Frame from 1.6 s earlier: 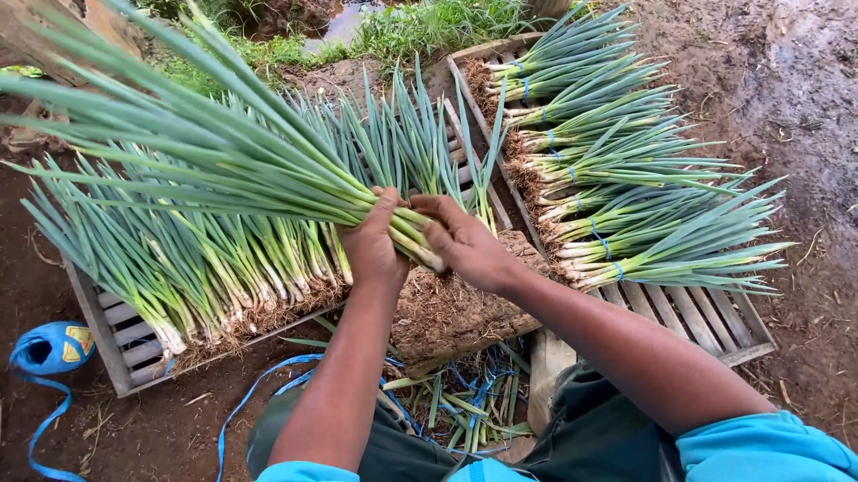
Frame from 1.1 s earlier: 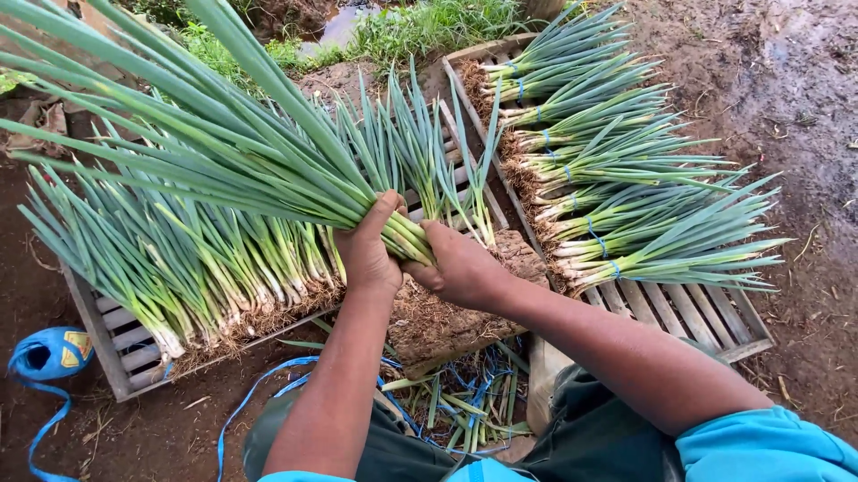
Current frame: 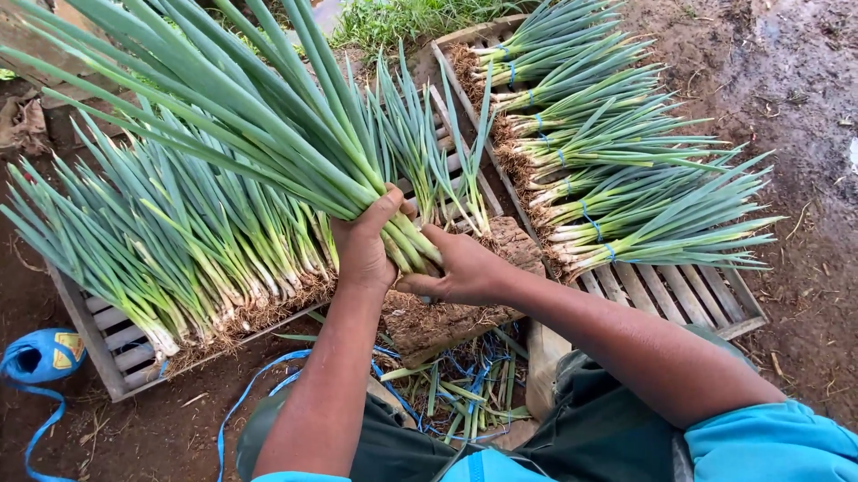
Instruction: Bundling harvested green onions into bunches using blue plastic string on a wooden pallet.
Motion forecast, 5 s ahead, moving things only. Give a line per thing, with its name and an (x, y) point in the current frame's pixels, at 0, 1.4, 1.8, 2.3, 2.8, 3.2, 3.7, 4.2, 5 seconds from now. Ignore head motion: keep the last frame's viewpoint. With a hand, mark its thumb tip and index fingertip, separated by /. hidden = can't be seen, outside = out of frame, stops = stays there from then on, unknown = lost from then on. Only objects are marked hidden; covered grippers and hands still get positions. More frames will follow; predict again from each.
bunch of green onions: (302, 147) (305, 186) (311, 174) (395, 155) (406, 161) (410, 167) (418, 203) (439, 223) (453, 235)
short piece of blue plastic string: hidden hidden (492, 332) (491, 235) (469, 238) (467, 227) hidden hidden hidden
left hand: (403, 193)/(384, 185) (372, 205)/(362, 195) (389, 205)/(377, 189) (468, 234)/(453, 215) (468, 253)/(437, 226) (482, 222)/(413, 212) (471, 240)/(406, 253) (457, 267)/(421, 274) (466, 300)/(441, 276)
right hand: (394, 291)/(407, 254) (506, 357)/(497, 353) (497, 340)/(502, 344) (501, 235)/(498, 232) (461, 247)/(459, 242) (470, 245)/(468, 248) (462, 274)/(463, 278) (465, 282)/(461, 289) (466, 289)/(470, 291)

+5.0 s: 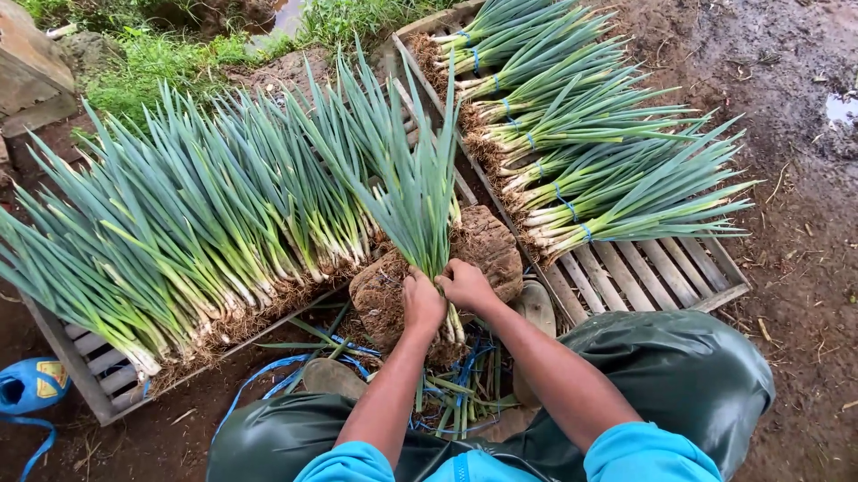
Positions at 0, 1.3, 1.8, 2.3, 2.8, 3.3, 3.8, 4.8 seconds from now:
left hand: (437, 292)/(411, 270) (430, 284)/(436, 278) (445, 283)/(446, 281) (436, 274)/(439, 273) (433, 274)/(435, 276) (435, 276)/(436, 276) (428, 278)/(427, 275) (431, 282)/(432, 279)
right hand: (437, 281)/(443, 282) (433, 279)/(438, 281) (443, 290)/(449, 291) (441, 307)/(443, 295) (433, 299)/(434, 289) (431, 291)/(431, 291) (431, 288)/(432, 285) (438, 280)/(441, 280)

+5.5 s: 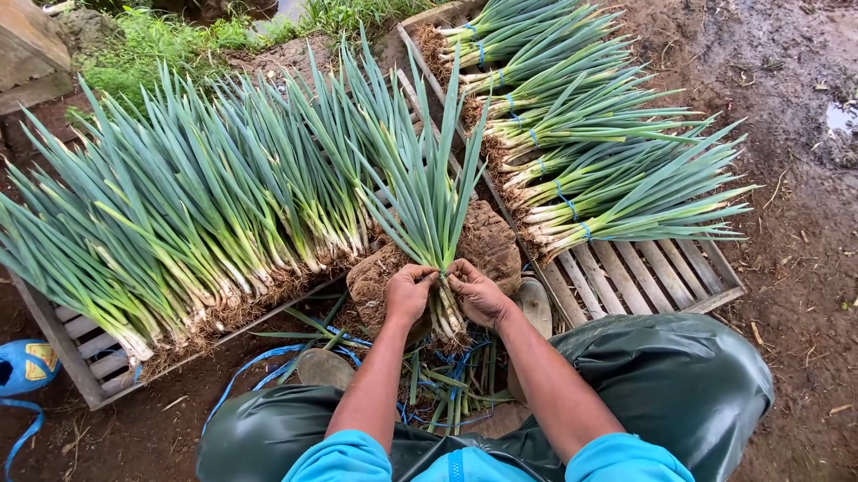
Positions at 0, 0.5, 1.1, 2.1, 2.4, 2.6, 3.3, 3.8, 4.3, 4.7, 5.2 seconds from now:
left hand: (436, 277)/(438, 272) (434, 272)/(435, 271) (436, 274)/(436, 274) (442, 273)/(439, 273) (436, 276)/(435, 276) (430, 274)/(431, 273) (429, 272)/(431, 272) (419, 277)/(421, 278) (422, 280)/(425, 280) (423, 281)/(424, 280) (420, 283)/(424, 273)
right hand: (441, 276)/(445, 272) (443, 256)/(448, 255) (448, 279)/(439, 271) (455, 275)/(459, 275) (464, 275)/(462, 279) (467, 273)/(463, 276) (444, 295)/(449, 292) (445, 283)/(452, 283) (459, 273)/(456, 272) (454, 278)/(443, 276) (449, 289)/(446, 288)

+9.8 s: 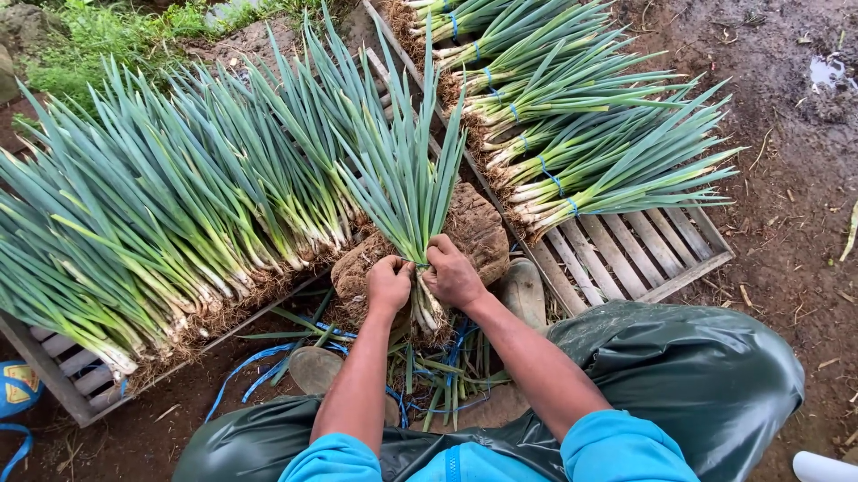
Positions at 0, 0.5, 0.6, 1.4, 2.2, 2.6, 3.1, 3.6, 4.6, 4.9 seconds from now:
bunch of green onions: (409, 217) (410, 215) (411, 215) (355, 172) (295, 178) (314, 166) (294, 173) (293, 176) (292, 159) (322, 167)
short piece of blue plastic string: (420, 266) (420, 265) (419, 266) (415, 234) (378, 227) (388, 216) (378, 221) (377, 217) (369, 210) (391, 216)
left hand: (412, 265)/(411, 268) (412, 267)/(409, 267) (408, 258)/(403, 259) (405, 205)/(402, 203) (361, 194)/(342, 199) (359, 204)/(361, 183) (347, 194)/(360, 194) (366, 191)/(364, 202) (366, 190)/(358, 177) (391, 204)/(383, 187)
right hand: (431, 268)/(432, 264) (433, 271)/(434, 266) (434, 267)/(438, 256) (413, 235)/(408, 193) (406, 286)/(406, 225) (406, 280)/(421, 216) (417, 264)/(423, 225) (410, 268)/(411, 230) (429, 204)/(414, 200) (481, 288)/(453, 200)

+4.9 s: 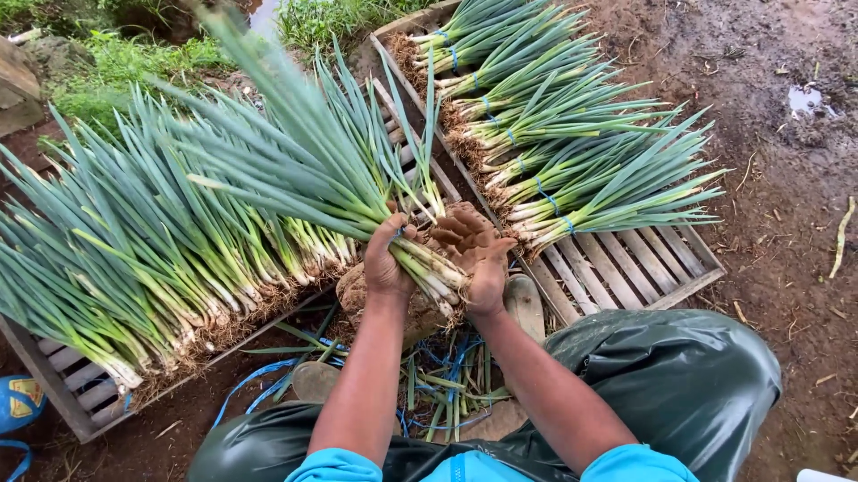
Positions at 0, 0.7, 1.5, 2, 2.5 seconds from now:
bunch of green onions: (335, 185) (311, 199) (367, 167) (406, 178) (434, 189)
short piece of blue plastic string: (398, 230) (381, 232) hidden hidden (435, 269)
left hand: (399, 219)/(391, 204) (374, 213)/(366, 208) (396, 216)/(407, 209) (398, 213)/(435, 212) (423, 219)/(443, 235)
right hand: (485, 294)/(457, 214) (509, 263)/(444, 235) (419, 261)/(418, 237) (431, 261)/(423, 250) (473, 216)/(452, 220)

